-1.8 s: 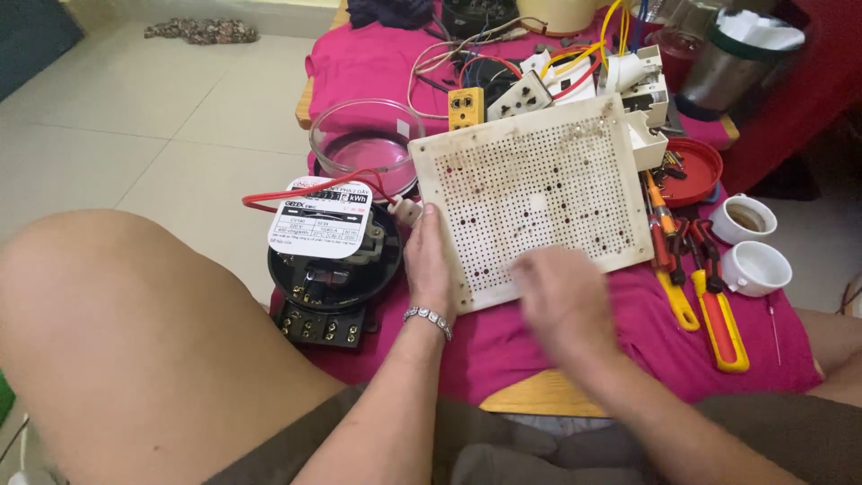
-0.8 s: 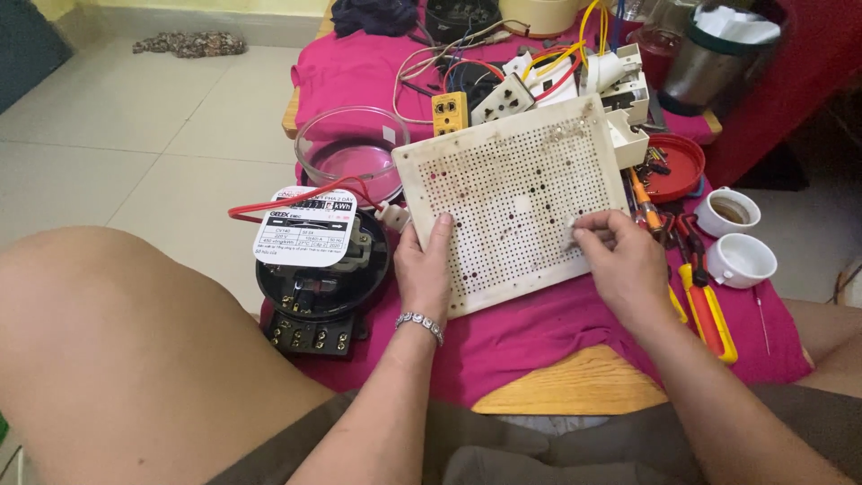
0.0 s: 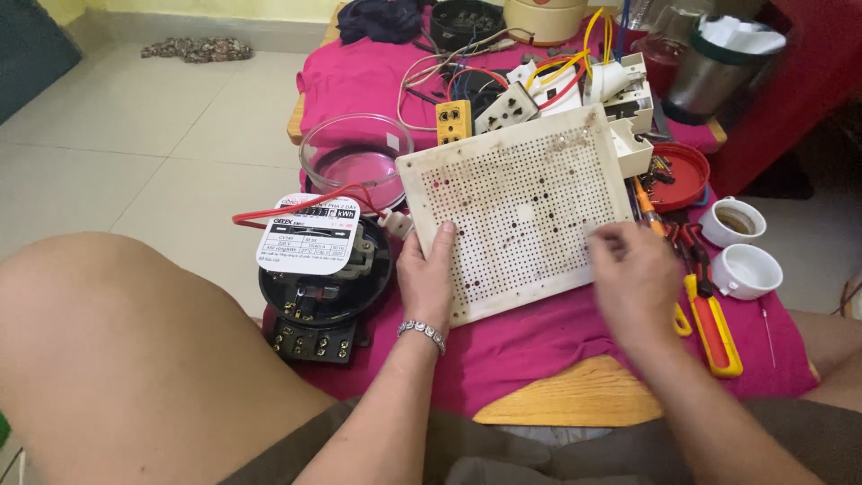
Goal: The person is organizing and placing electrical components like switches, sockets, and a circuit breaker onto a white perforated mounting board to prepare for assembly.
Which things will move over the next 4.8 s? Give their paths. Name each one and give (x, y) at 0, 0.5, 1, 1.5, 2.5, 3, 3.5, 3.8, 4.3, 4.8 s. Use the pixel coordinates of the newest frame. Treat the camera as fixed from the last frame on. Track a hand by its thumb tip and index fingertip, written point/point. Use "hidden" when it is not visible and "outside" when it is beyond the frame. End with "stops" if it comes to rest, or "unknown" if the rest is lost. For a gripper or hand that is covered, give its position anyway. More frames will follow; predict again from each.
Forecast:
right hand: (594, 243)/(598, 237) (631, 236)/(636, 234) (630, 265)/(638, 267) (630, 214)/(642, 224) (633, 254)/(641, 252) (619, 235)/(628, 235) (608, 225)/(616, 224) (584, 226)/(588, 210) (578, 243)/(570, 217) (602, 221)/(610, 214)

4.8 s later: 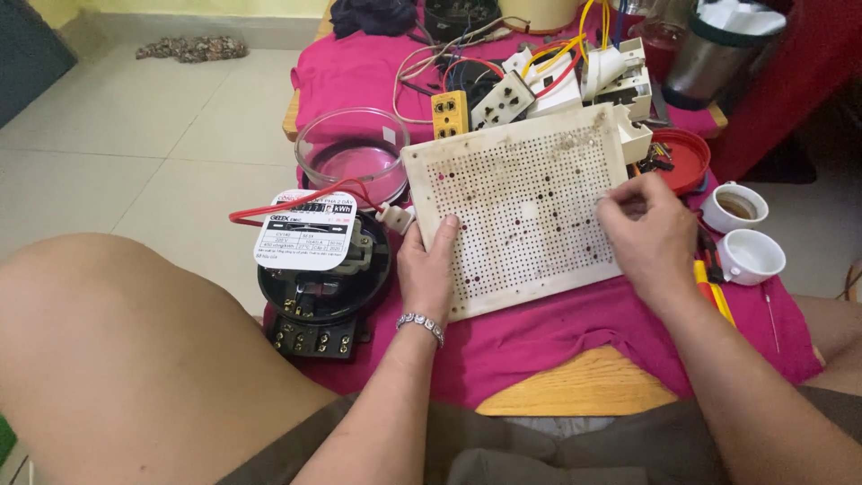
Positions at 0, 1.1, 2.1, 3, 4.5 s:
right hand: (604, 209)/(612, 203) (520, 170)/(514, 167) (611, 123)/(614, 120) (568, 120)/(569, 114) (430, 192)/(433, 184)

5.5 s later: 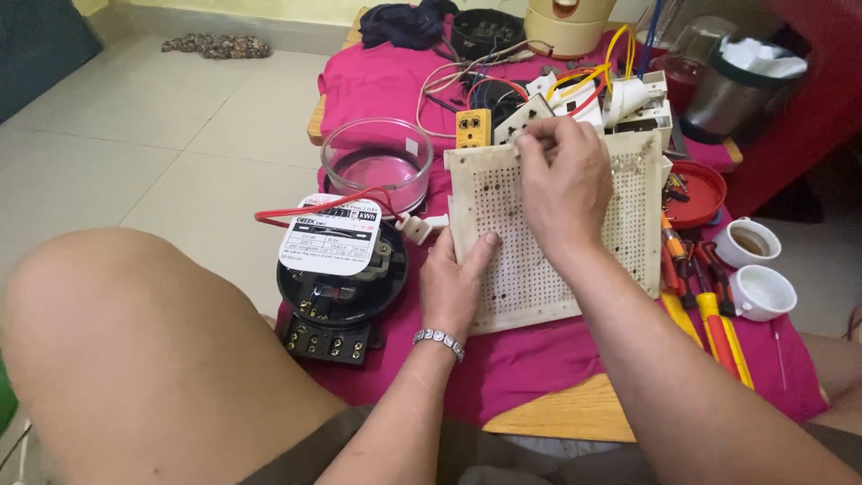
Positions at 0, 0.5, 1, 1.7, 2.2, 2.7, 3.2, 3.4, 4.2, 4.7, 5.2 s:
left hand: (497, 238)/(481, 238) (496, 239)/(479, 237) (487, 244)/(475, 243) (483, 242)/(475, 241) (482, 240)/(473, 244) (463, 229)/(453, 229) (443, 236)/(448, 232) (443, 237)/(447, 235) (447, 238)/(450, 235) (446, 239)/(449, 237) (442, 238)/(456, 245)
right hand: (521, 143)/(530, 141) (613, 153)/(616, 151) (675, 140)/(678, 142) (653, 212)/(655, 209) (651, 249)/(655, 247) (607, 189)/(609, 187) (584, 216)/(582, 219) (523, 255)/(520, 248) (613, 265)/(624, 262) (624, 263)/(633, 251) (634, 257)/(640, 252)

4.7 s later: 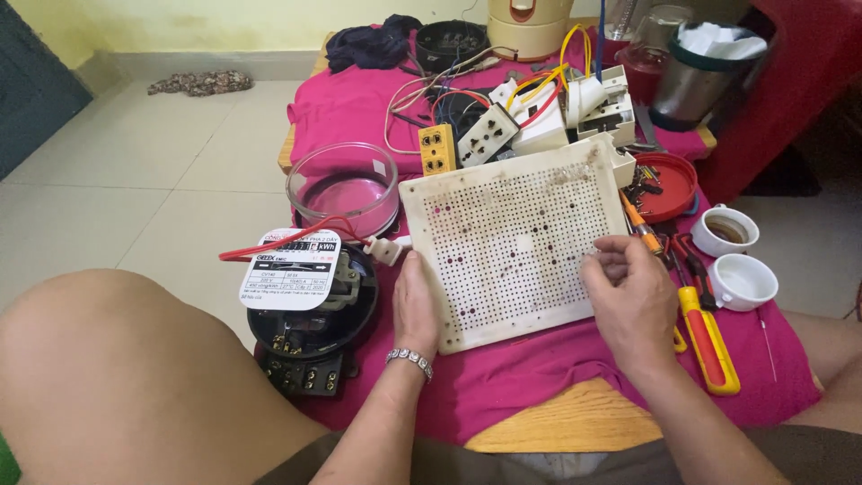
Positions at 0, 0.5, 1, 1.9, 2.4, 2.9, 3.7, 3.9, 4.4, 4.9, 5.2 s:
right hand: (587, 265)/(596, 253) (597, 259)/(604, 253) (588, 270)/(593, 263) (490, 326)/(492, 317) (611, 297)/(618, 301) (609, 295)/(622, 296) (633, 277)/(647, 285) (590, 309)/(597, 313) (594, 305)/(604, 300) (509, 301)/(512, 294) (469, 339)/(472, 330)

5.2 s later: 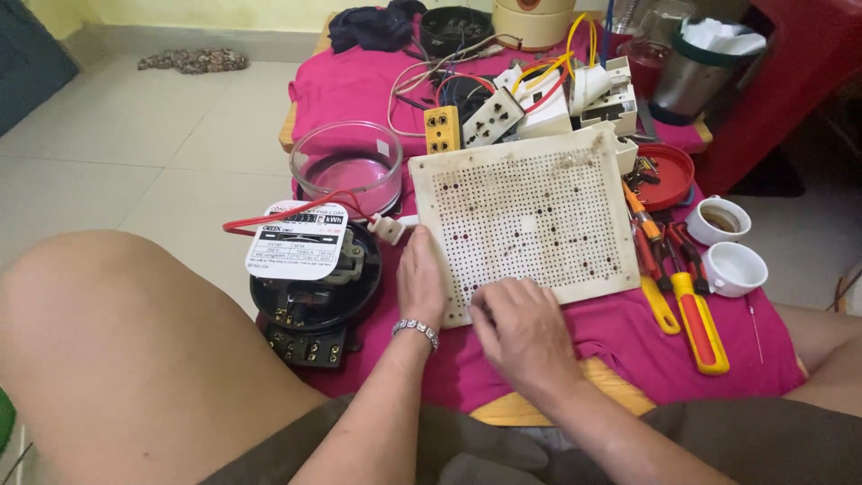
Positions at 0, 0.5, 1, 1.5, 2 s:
right hand: (474, 311)/(477, 302) (474, 302)/(475, 294) (468, 300)/(467, 288) (465, 281)/(463, 275) (457, 271)/(459, 268)

